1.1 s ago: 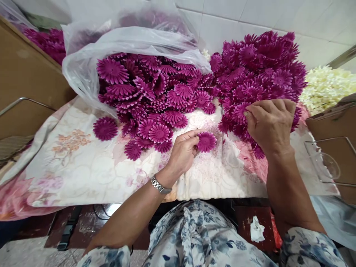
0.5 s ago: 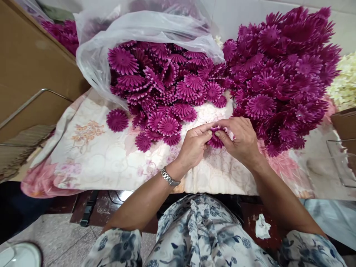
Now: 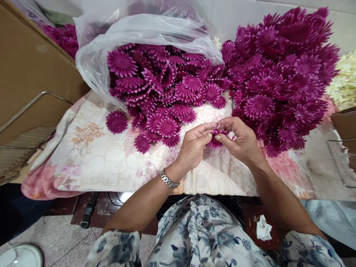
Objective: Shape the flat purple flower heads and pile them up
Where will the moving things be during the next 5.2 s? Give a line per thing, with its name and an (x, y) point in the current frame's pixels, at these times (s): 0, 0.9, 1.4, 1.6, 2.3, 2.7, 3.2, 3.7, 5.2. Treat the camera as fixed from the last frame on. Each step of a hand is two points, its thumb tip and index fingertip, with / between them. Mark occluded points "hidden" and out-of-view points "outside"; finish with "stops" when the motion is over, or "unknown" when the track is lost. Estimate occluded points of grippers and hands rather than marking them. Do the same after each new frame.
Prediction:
left hand: (216, 134)/(218, 125) (211, 131)/(214, 124) (218, 131)/(218, 125) (217, 132)/(218, 125) (218, 136)/(213, 136) (218, 139)/(217, 132) (217, 140)/(223, 131) (217, 135)/(220, 130) (219, 133)/(216, 131)
right hand: (216, 135)/(217, 126) (275, 100)/(270, 89) (218, 133)/(216, 128) (222, 130)/(217, 125) (217, 136)/(219, 128) (220, 135)/(220, 135) (215, 135)/(218, 127) (222, 130)/(215, 125) (269, 113)/(263, 105)

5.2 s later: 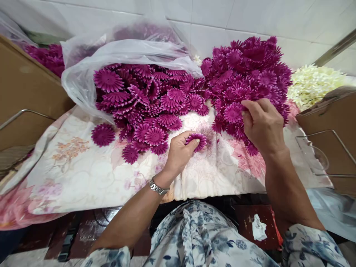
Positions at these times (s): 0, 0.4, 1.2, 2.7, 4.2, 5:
left hand: (202, 138)/(200, 137) (204, 140)/(204, 137) (205, 139)/(205, 138) (205, 144)/(205, 144) (199, 137)/(203, 132) (211, 145)/(207, 145)
right hand: (242, 118)/(236, 112) (205, 143)/(205, 141) (255, 110)/(253, 111) (205, 141)/(209, 148) (204, 141)/(203, 143) (210, 143)/(210, 143)

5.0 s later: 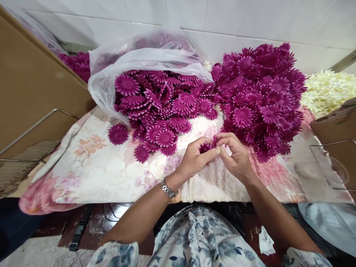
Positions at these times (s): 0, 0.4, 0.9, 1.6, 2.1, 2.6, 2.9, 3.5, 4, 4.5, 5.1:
small stack of purple flower heads: (209, 146) (213, 145) (216, 147) (217, 152) (228, 158) (240, 157) (245, 158) (239, 164) (233, 155) (224, 143) (217, 144)
left hand: (220, 149)/(216, 149) (216, 148)/(215, 152) (213, 143)/(212, 150) (223, 153)/(216, 149) (237, 162)/(229, 160) (246, 159)/(233, 152) (251, 159)/(238, 154) (245, 161)/(241, 161) (233, 154)/(230, 155) (219, 142)/(217, 144) (221, 143)/(216, 145)
right hand: (219, 146)/(218, 147) (218, 145)/(219, 147) (224, 141)/(226, 151) (223, 151)/(223, 155) (232, 154)/(238, 165) (322, 168)/(329, 165) (303, 166)/(308, 172) (251, 180)/(249, 165) (243, 159)/(246, 146) (231, 142)/(233, 152) (225, 140)/(233, 153)

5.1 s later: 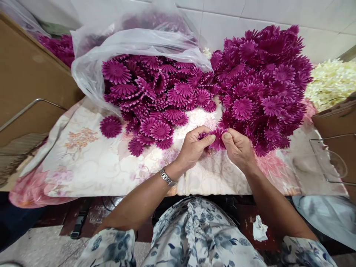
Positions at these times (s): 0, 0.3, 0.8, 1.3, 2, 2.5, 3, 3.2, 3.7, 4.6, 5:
small stack of purple flower heads: (215, 138) (208, 133) (207, 138) hidden hidden hidden (194, 124) (195, 127) (202, 128) (209, 129) (209, 129)
left hand: (219, 136)/(213, 139) (211, 131)/(209, 137) (209, 127)/(207, 140) (205, 127)/(203, 131) unknown
right hand: (223, 133)/(231, 147) (211, 128)/(218, 141) (202, 119)/(213, 134) (197, 121)/(186, 113) (178, 128)/(179, 100) (171, 134)/(174, 103) (200, 123)/(197, 114) (200, 128)/(198, 122) (212, 122)/(212, 119) (210, 131)/(211, 128) (210, 130)/(212, 129)

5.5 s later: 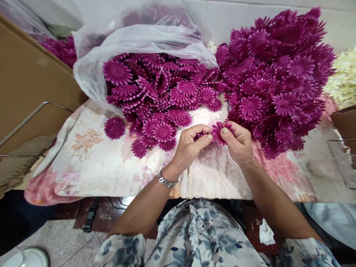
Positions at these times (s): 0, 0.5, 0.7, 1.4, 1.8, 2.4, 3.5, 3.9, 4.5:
small stack of purple flower heads: (216, 133) (215, 133) (215, 133) (213, 130) (212, 133) (213, 134) (208, 133) (210, 135) (211, 134)
left hand: (213, 135)/(214, 137) (216, 137)/(212, 140) (215, 137)/(211, 140) (214, 133)/(212, 136) (211, 137)/(213, 141) (213, 136)/(213, 139) (210, 136)/(211, 121) (209, 134)/(213, 124) (209, 132)/(214, 119)
right hand: (221, 129)/(220, 136) (223, 126)/(224, 142) (222, 125)/(224, 138) (216, 132)/(225, 119) (217, 134)/(216, 134) (325, 84)/(322, 77) (228, 127)/(227, 122) (218, 133)/(216, 125) (218, 134)/(213, 129)

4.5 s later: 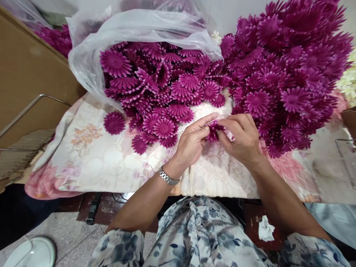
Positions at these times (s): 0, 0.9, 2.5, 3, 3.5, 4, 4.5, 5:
left hand: (212, 129)/(218, 115) (215, 128)/(217, 120) (212, 136)/(218, 119) (215, 138)/(219, 122) (210, 136)/(216, 120) (212, 138)/(219, 121) (216, 138)/(220, 124) (217, 137)/(222, 122)
right hand: (221, 131)/(217, 125) (217, 136)/(219, 135) unknown

